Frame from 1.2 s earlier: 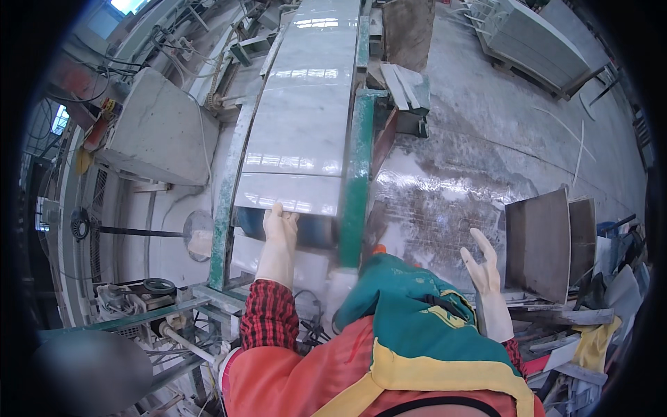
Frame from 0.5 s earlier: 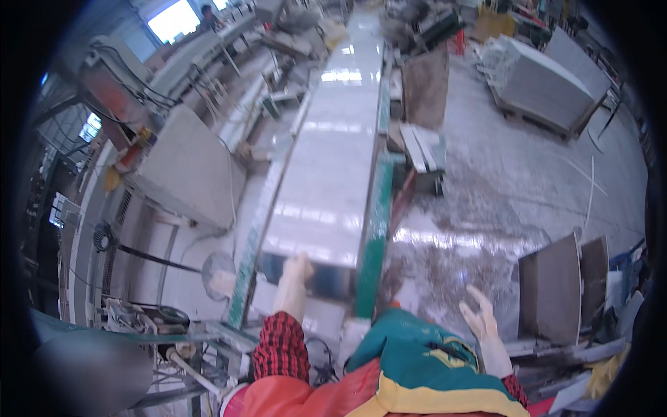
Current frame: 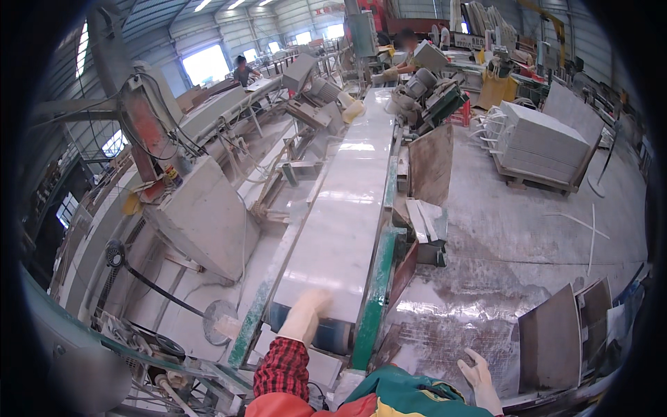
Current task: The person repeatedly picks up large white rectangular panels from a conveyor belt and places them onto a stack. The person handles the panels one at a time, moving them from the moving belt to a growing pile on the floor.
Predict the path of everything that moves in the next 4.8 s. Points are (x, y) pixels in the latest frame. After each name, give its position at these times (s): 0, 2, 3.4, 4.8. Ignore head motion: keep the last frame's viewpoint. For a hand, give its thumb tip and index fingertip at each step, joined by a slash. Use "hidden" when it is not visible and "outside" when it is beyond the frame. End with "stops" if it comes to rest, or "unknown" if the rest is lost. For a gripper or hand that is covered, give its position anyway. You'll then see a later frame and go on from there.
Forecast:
left hand: (329, 300)/(328, 304) (377, 327)/(374, 335) (379, 328)/(375, 337) (402, 328)/(400, 338)
right hand: (461, 364)/(469, 352) outside outside outside/(541, 416)

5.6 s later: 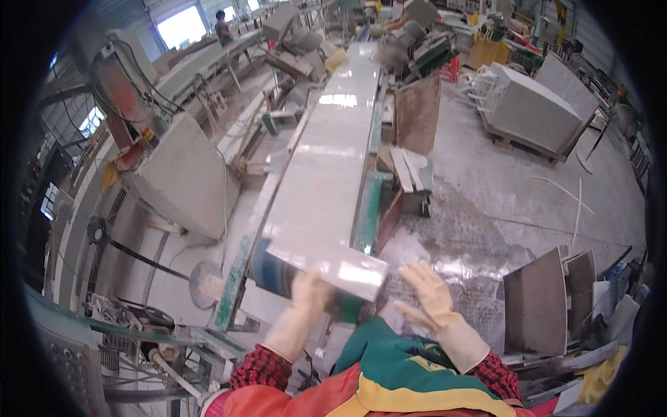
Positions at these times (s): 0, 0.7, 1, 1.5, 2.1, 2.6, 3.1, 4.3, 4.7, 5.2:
white rectangular stone tile: (328, 262) (301, 259) (302, 258) (303, 255) (304, 253) (304, 252) (304, 249) (309, 240) stops
left hand: (319, 267)/(321, 254) (292, 268)/(291, 261) (294, 264)/(294, 258) (291, 262)/(293, 270) (289, 258)/(293, 266) (286, 257)/(289, 264) (292, 256)/(296, 267) (358, 280)/(349, 287) (355, 286)/(356, 288) (360, 282)/(355, 286)
right hand: (401, 305)/(404, 272) (455, 325)/(463, 309) (452, 322)/(459, 306) (450, 326)/(456, 313) (450, 332)/(456, 319) (452, 335)/(457, 323) (496, 355)/(509, 345) (541, 404)/(540, 409) (538, 406)/(543, 409) (534, 408)/(540, 410)

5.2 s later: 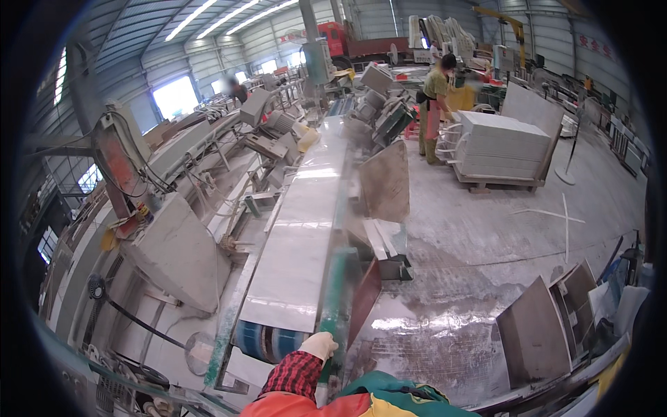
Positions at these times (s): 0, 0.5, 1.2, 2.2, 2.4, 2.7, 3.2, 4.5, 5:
left hand: (335, 346)/(331, 351) (340, 346)/(334, 351) (342, 345)/(335, 353) (338, 344)/(332, 356) (338, 345)/(331, 356) (337, 344)/(332, 355) (337, 344)/(330, 356) (346, 345)/(337, 356) (408, 343)/(411, 339)
right hand: outside outside outside outside outside outside outside outside (459, 387)/(479, 361)

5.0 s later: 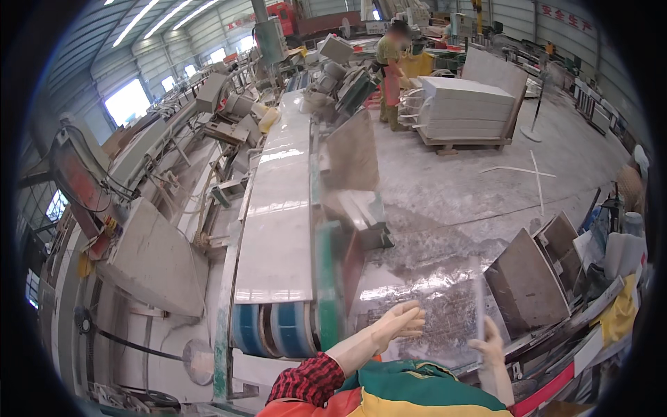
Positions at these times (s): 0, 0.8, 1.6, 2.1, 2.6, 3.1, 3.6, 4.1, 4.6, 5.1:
white rectangular stone tile: (479, 304) (275, 317) (272, 311) (272, 308) (273, 305) (272, 307) (271, 297) stops
left hand: (416, 309)/(415, 305) (266, 322)/(267, 317) (267, 318)/(266, 315) (264, 314)/(268, 312) (265, 311)/(269, 321) (270, 319)/(272, 328) (343, 323)/(342, 337) (337, 323)/(339, 335) (342, 320)/(344, 332) (343, 320)/(346, 331)
right hand: (472, 345)/(484, 316) (437, 331)/(440, 310) (440, 336)/(442, 322) (438, 340)/(441, 326) (436, 341)/(437, 329) (452, 338)/(455, 325) (555, 362)/(566, 362) (556, 377)/(562, 378) (556, 356)/(563, 355) (551, 348)/(560, 345)

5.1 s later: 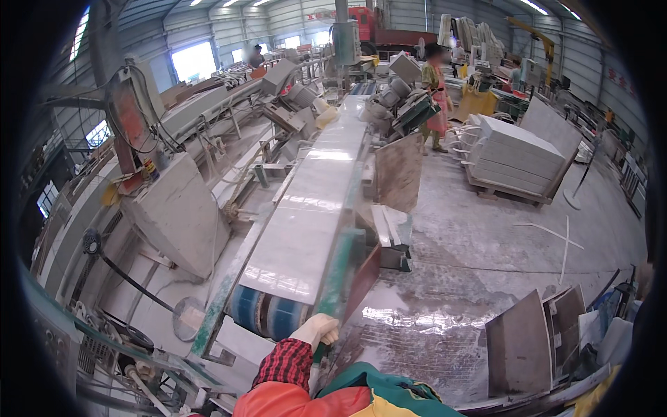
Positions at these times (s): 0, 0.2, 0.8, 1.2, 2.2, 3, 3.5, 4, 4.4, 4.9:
white rectangular stone tile: hidden hidden hidden hidden hidden hidden (469, 356) (325, 301) (274, 302) (276, 298)
left hand: (337, 322)/(337, 333) (337, 322)/(336, 333) (335, 324)/(335, 335) (341, 323)/(339, 336) (340, 323)/(338, 335) (342, 321)/(342, 336) (370, 320)/(377, 323) (318, 306)/(322, 298) (267, 307)/(267, 301) (268, 303)/(268, 298)
right hand: (522, 414)/(531, 414) (521, 410)/(530, 410) (518, 401)/(528, 398) (513, 401)/(525, 397) (507, 406)/(521, 401) outside (446, 393)/(471, 369) (354, 341)/(354, 304) (431, 361)/(442, 345) (426, 368)/(435, 354)

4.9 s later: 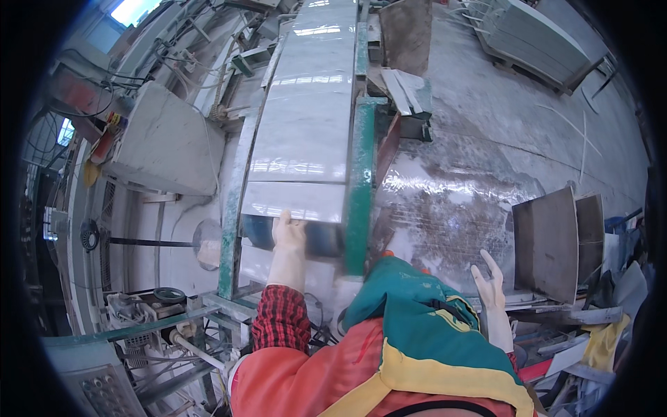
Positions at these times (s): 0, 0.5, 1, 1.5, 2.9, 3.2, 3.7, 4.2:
white rectangular stone tile: (294, 201) (293, 197) (293, 194) (295, 193) (297, 184) stops
left hand: (285, 210)/(285, 204) (289, 207)/(285, 201) (289, 201)/(294, 208) (289, 202)/(285, 224) (364, 219)/(356, 231) stops
right hand: (475, 269)/(483, 252) (469, 273)/(476, 256) (467, 272)/(474, 256) (467, 275)/(474, 261) (528, 367)/(541, 362) (537, 365)/(545, 365) (548, 357)/(550, 362) (540, 351)/(544, 357)

